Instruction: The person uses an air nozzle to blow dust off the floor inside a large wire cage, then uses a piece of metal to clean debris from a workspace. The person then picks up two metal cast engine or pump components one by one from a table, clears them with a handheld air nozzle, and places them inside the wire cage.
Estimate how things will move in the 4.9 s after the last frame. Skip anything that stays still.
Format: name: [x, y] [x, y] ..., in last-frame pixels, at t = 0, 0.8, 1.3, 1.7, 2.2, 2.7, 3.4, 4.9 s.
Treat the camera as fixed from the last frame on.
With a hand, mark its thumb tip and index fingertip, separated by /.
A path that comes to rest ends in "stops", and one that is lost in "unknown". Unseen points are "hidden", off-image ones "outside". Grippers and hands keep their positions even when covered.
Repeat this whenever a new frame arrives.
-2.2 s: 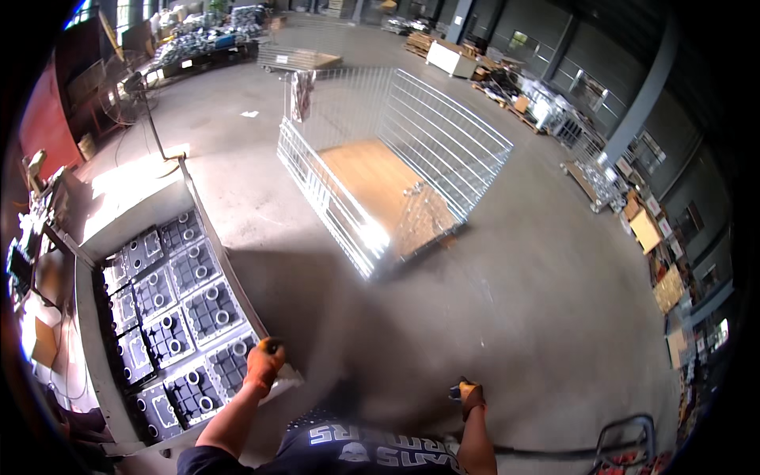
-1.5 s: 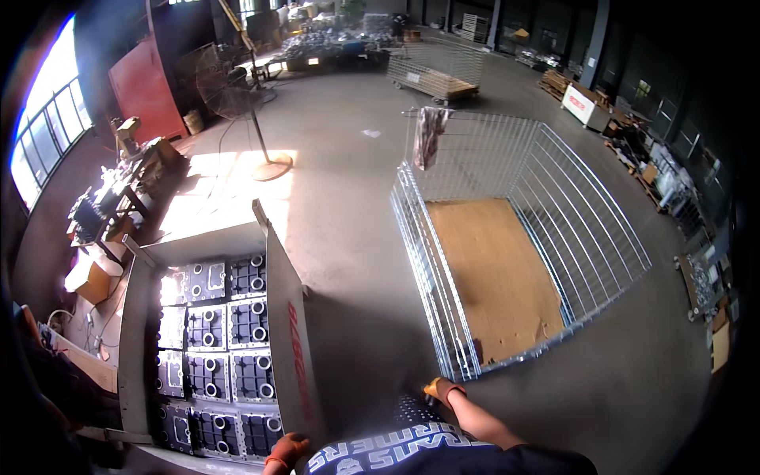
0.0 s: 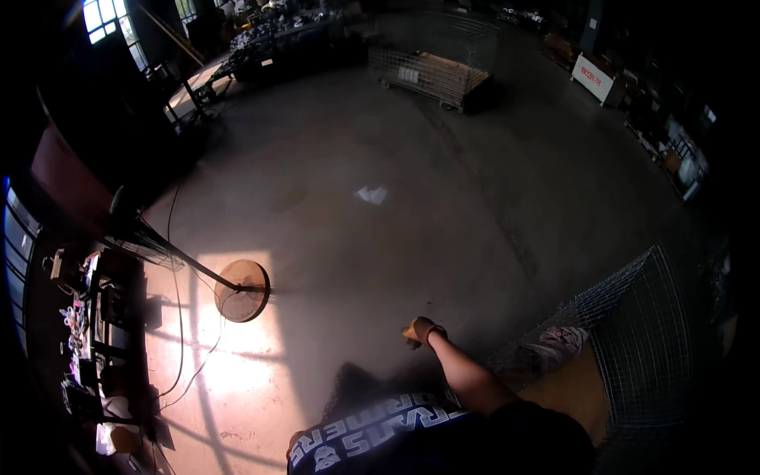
left hand: [310, 436]/[309, 436] [323, 182]/[321, 180] [316, 128]/[313, 128] [335, 88]/[337, 91] [286, 111]/[284, 113] [300, 82]/[300, 85] [301, 56]/[301, 57] [343, 47]/[341, 49]
right hand: [404, 336]/[406, 340] [422, 242]/[421, 247] [383, 130]/[380, 135] [333, 152]/[333, 157] [384, 83]/[385, 84] [354, 73]/[356, 75] [338, 48]/[340, 49] [360, 42]/[360, 44]

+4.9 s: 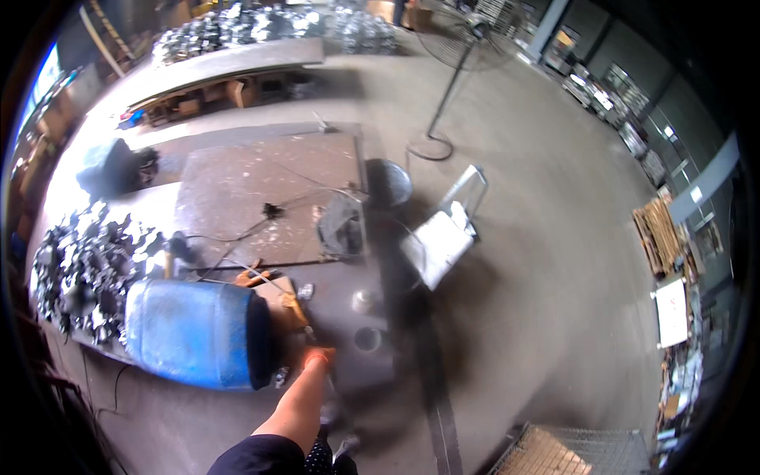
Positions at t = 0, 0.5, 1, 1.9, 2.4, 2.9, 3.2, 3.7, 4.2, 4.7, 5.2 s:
yellow air nozzle gun with green hose: [292, 306] [299, 309] outside hidden hidden hidden hidden hidden outside outside outside
left hand: [333, 355]/[326, 358] [327, 347]/[327, 344] outside outside unknown
right hand: [411, 450]/[408, 443] [412, 462]/[409, 456] outside unknown

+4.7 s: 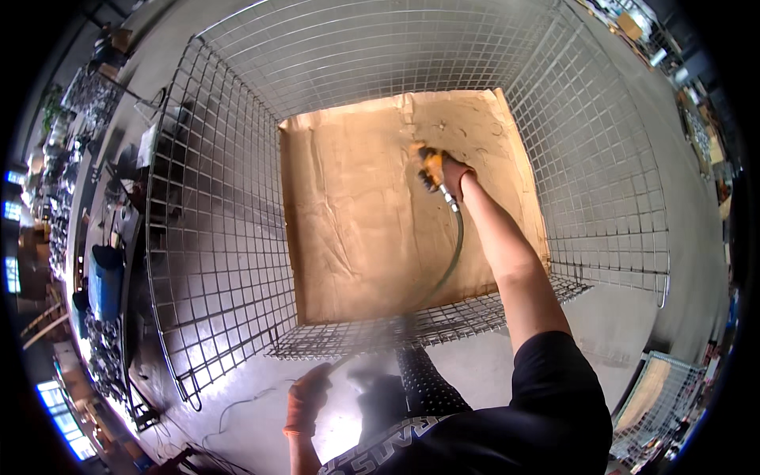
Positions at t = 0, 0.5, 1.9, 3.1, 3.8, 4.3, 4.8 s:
yellow air nozzle gun with green hose: [429, 162] [466, 152] [384, 248] [424, 210] [397, 171] [531, 251] [364, 249]
left hand: [325, 383]/[328, 369] [328, 384]/[326, 370] [320, 410]/[316, 397] [296, 406]/[290, 391] [323, 402]/[318, 389] [335, 409]/[332, 395] [276, 461]/[263, 451]
right hand: [416, 155]/[416, 162] [450, 151]/[454, 154] [394, 240]/[399, 242] [424, 200]/[418, 209] [392, 168]/[393, 174] [522, 233]/[525, 238] [333, 243]/[337, 252]

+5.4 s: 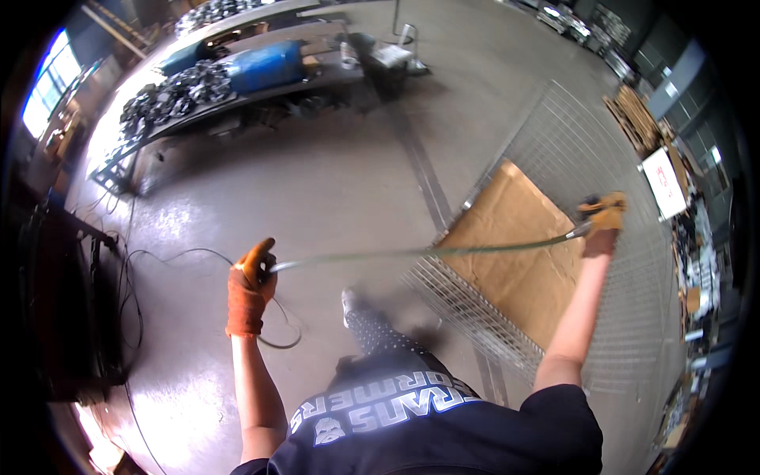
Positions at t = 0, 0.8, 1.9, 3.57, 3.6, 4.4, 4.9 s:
yellow air nozzle gun with green hose: [603, 211] [389, 38] outside [278, 34] stops
left hand: [270, 268]/[272, 242] [167, 176]/[164, 182] [310, 55]/[301, 50] [297, 71]/[295, 73] [302, 75]/[300, 76] [409, 68]/[405, 70] [421, 48]/[418, 50]
right hand: [611, 203]/[603, 198] [389, 30]/[388, 31] outside [439, 133]/[439, 136] [442, 133]/[441, 136] [479, 85]/[481, 89] [491, 61]/[492, 65]

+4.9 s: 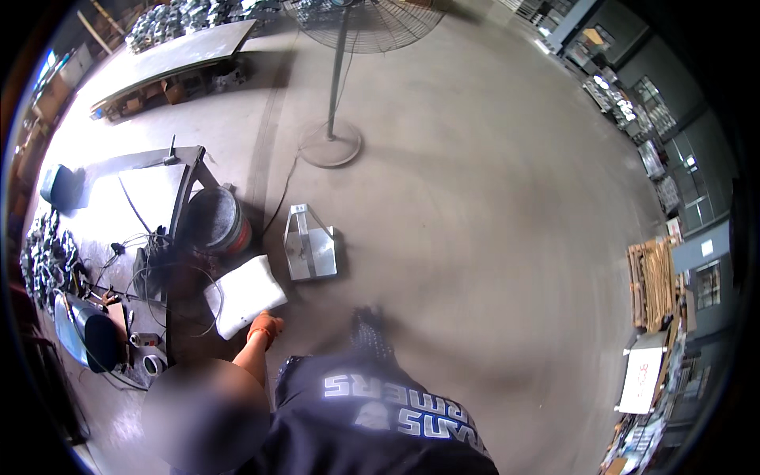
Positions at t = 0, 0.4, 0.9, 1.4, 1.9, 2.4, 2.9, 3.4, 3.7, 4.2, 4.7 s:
large black pedestal fan: [342, 36] [342, 36] [342, 36] [342, 36] [374, 31] [375, 37] [355, 43] [338, 46] [329, 52] [324, 58] [294, 70]
left hand: [281, 326]/[276, 326] [292, 316]/[289, 322] [305, 193]/[302, 196] [259, 134]/[257, 136] [213, 112]/[215, 116] [201, 82]/[201, 86] [233, 51]/[237, 53] [261, 39]/[264, 40] [267, 40]/[270, 41] [289, 47]/[290, 49] [299, 46]/[298, 49]
right hand: [428, 386]/[427, 390] [461, 250]/[461, 253] [388, 144]/[389, 146] [327, 59]/[335, 55] [340, 73]/[352, 73] [354, 61]/[360, 66] [334, 66]/[342, 68] [298, 74]/[306, 78] [281, 81]/[290, 86] [276, 86]/[286, 91] [272, 93]/[276, 98]

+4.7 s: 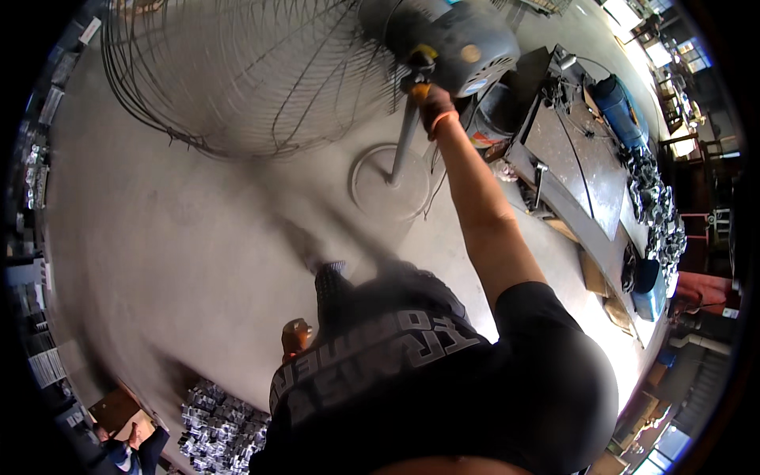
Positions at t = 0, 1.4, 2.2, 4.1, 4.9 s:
large black pedestal fan: [398, 47] [410, 71] [373, 159] [346, 169] [346, 169]
left hand: [301, 324]/[304, 324] [217, 169]/[215, 169] [235, 126]/[234, 129] [265, 53]/[264, 56] outside
right hand: [414, 116]/[414, 98] [406, 139]/[414, 142] [373, 202]/[377, 214] [313, 150]/[318, 150] [384, 39]/[385, 44]

